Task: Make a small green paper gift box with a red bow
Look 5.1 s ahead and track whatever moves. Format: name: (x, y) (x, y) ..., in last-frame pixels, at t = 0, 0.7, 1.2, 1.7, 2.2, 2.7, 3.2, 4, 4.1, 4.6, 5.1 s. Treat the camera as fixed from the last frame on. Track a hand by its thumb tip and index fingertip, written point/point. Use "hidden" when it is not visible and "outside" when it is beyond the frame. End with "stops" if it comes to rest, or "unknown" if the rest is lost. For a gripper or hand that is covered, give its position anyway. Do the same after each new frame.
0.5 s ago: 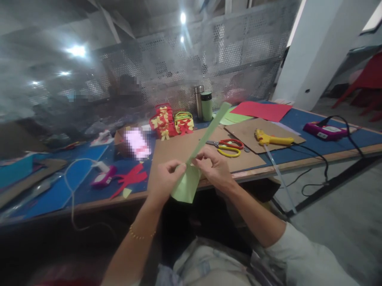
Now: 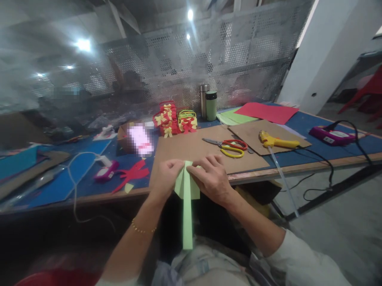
green paper box with handle strip: (187, 183) (185, 178) (184, 169) (186, 169) (185, 171) (185, 173) (185, 173) (198, 185) (199, 186) (198, 192) (188, 177)
left hand: (186, 165)/(182, 174) (187, 160)/(185, 166) (183, 155)/(181, 164) (184, 153)/(182, 162) (182, 154)/(178, 165) (182, 156)/(177, 166) (182, 156)/(178, 166) (198, 170)/(196, 178) (197, 170)/(191, 180) (202, 171)/(196, 180) (190, 166)/(186, 170)
right hand: (191, 169)/(187, 172) (193, 170)/(185, 169) (183, 193)/(173, 192) (194, 192)/(182, 191) (196, 195)/(186, 191) (193, 197)/(184, 194) (193, 190)/(184, 187) (200, 167)/(202, 167) (201, 166)/(204, 168) (200, 170)/(205, 173) (201, 159)/(207, 171)

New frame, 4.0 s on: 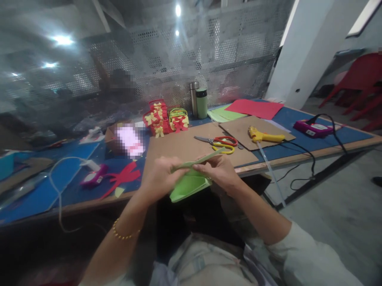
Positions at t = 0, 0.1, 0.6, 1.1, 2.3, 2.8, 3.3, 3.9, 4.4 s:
green paper box with handle strip: (190, 184) (191, 186) (191, 191) (180, 177) hidden (183, 175) (187, 177) stops
yellow hot glue gun: (264, 137) (264, 137) (264, 137) (264, 137) (265, 136) (270, 129) (244, 142) (207, 160) (207, 158)
left hand: (189, 169)/(188, 178) (188, 170)/(183, 179) (194, 170)/(188, 180) (183, 166)/(179, 170) unknown
right hand: (191, 167)/(193, 166) (191, 166)/(196, 167) (191, 169)/(197, 172) (193, 158)/(199, 169) (270, 139)/(265, 135) (269, 134)/(270, 134) unknown

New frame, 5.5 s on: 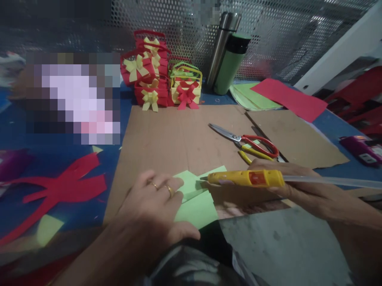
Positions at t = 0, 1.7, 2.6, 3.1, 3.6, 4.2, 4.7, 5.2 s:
green paper box with handle strip: (193, 203) (193, 204) (192, 206) (180, 194) (183, 196) (190, 200) (195, 200) (195, 203)
yellow hot glue gun: (248, 179) hidden (271, 172) outside (299, 131) (311, 142) stops
left hand: (204, 228)/(182, 200) (202, 224)/(183, 199) (199, 217)/(183, 199) (173, 199)/(177, 184) (174, 197)/(179, 185) (194, 209)/(181, 196) (199, 213)/(182, 200) (202, 214)/(185, 204)

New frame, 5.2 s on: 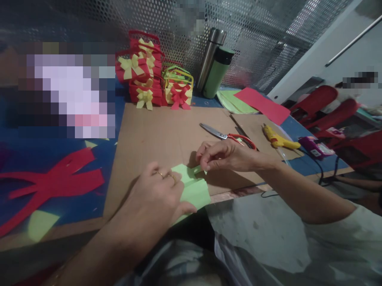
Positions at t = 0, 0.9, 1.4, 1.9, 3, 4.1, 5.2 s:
left hand: (197, 200)/(181, 193) (195, 201)/(181, 190) (195, 200)/(180, 193) (195, 201)/(181, 191) (195, 202)/(186, 186) (194, 200)/(186, 183) (197, 199)/(188, 180)
right hand: (202, 171)/(203, 174) (190, 169)/(192, 173) (190, 171)/(190, 173) (191, 170)/(190, 173) (191, 169)/(194, 169) (197, 170)/(187, 175) (194, 169)/(197, 172)

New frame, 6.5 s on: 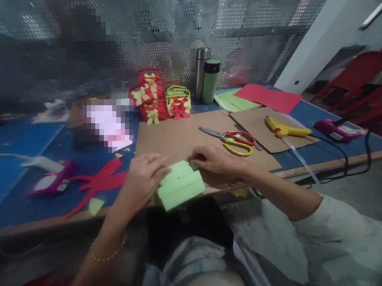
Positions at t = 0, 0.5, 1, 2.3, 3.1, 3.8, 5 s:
green paper box with handle strip: (180, 186) (180, 184) (173, 140) (179, 139) (176, 140) (168, 124) (171, 128)
left hand: (169, 169)/(171, 161) (165, 179)/(158, 180) (161, 132)/(152, 131) (170, 134)/(170, 131) (166, 132)/(166, 133) (154, 120)/(151, 118) (166, 129)/(162, 121)
right hand: (192, 162)/(193, 164) (192, 161)/(195, 164) (179, 128)/(179, 126) (188, 129)/(194, 129) (185, 129)/(188, 129) (180, 145)/(175, 128) (177, 132)/(178, 128)

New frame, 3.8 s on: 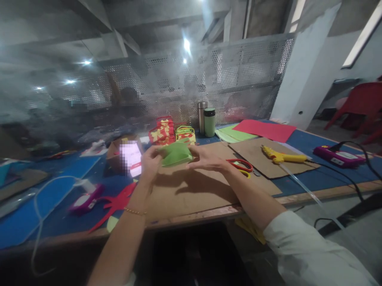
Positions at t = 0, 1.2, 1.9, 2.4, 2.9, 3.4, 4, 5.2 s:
green paper box with handle strip: (176, 154) (179, 157) (182, 156) (179, 153) (178, 154) (178, 156) (179, 161) (188, 169)
left hand: (166, 152)/(164, 150) (175, 158)/(173, 152) (175, 156)/(176, 157) (161, 149)/(161, 150) (172, 156)/(174, 150) (169, 160)/(172, 155) (170, 156)/(170, 156) (180, 163)/(181, 165)
right hand: (184, 170)/(181, 157) (183, 160)/(185, 157) (184, 160)/(187, 158) (184, 158)/(185, 154) (183, 159)/(182, 155) (189, 150)/(186, 146) (189, 154)/(188, 156) (185, 161)/(181, 160)

